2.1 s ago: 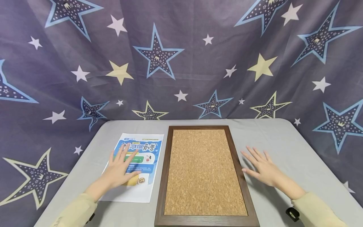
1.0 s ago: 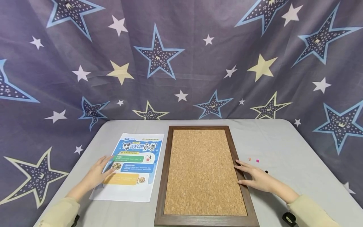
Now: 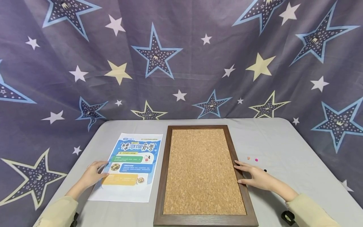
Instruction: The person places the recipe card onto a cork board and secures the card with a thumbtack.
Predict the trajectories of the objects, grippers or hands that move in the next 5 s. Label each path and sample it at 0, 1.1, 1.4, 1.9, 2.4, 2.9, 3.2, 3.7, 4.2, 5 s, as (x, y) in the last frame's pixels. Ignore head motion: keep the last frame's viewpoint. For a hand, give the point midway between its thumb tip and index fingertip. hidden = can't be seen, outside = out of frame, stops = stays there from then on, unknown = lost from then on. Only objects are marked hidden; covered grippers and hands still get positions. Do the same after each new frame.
printed recipe sheet: (131, 165) (131, 165) (130, 164) (128, 165) (128, 160) (131, 159) (139, 157) (154, 156) (170, 156) (192, 158)
left hand: (106, 167) (104, 169) (102, 170) (101, 170) (101, 169) (103, 167) (111, 165) (127, 163) (140, 164) (162, 166)

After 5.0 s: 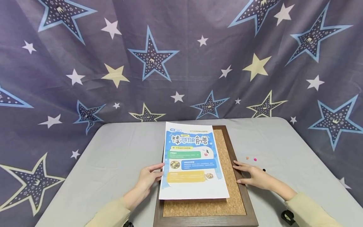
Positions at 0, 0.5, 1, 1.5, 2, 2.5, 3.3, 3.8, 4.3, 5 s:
printed recipe sheet: (191, 159) (197, 161) (200, 163) (200, 165) (200, 167) stops
left hand: (161, 168) (167, 169) (169, 170) (170, 171) (170, 173) (171, 175) (171, 175) (171, 174) (171, 172) (174, 177)

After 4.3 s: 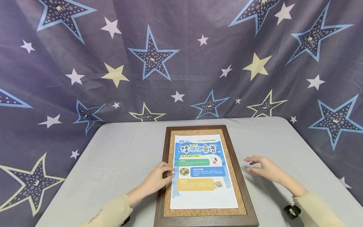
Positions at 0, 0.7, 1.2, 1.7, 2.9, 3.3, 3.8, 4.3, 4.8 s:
black thumbtack: (265, 169) (265, 169) (265, 169) (264, 169) (264, 171) (262, 171) (253, 164) (244, 159) (231, 152)
left hand: (171, 172) (174, 176) (175, 180) unknown
right hand: (242, 164) (258, 166) (259, 169) (258, 169) (260, 172) (258, 171) (249, 164) (241, 158) (226, 151)

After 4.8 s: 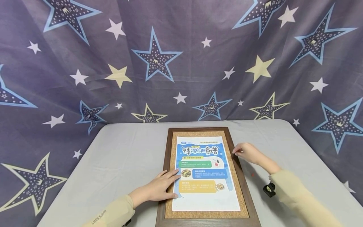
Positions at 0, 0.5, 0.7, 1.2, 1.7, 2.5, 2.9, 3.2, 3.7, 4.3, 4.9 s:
black thumbtack: (234, 154) (217, 145) (209, 144) (198, 142) (190, 142) (182, 141) (180, 141) stops
right hand: (228, 153) (213, 145) (205, 143) (194, 141) (185, 142) (178, 140) (176, 140) stops

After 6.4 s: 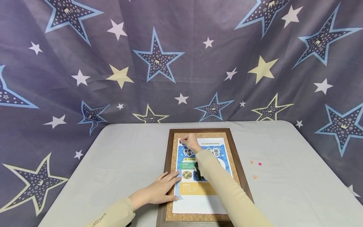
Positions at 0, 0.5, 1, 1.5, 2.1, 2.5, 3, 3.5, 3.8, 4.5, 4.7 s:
right hand: (177, 140) (176, 140) (176, 141) (178, 143) (183, 146) (188, 150) (200, 152) (214, 152) (224, 152) (242, 155) (247, 155)

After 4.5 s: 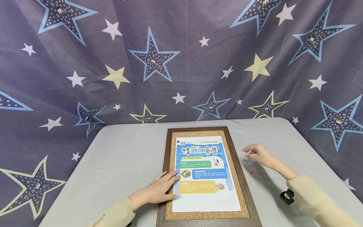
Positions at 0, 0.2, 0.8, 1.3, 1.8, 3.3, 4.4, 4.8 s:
magenta thumbtack: (258, 161) (258, 161) (258, 161) (258, 161) (257, 160) (257, 160) (250, 154) (244, 150)
right hand: (240, 152) (244, 153) (251, 158) (253, 160) (253, 160) (252, 161) (245, 153) (239, 149)

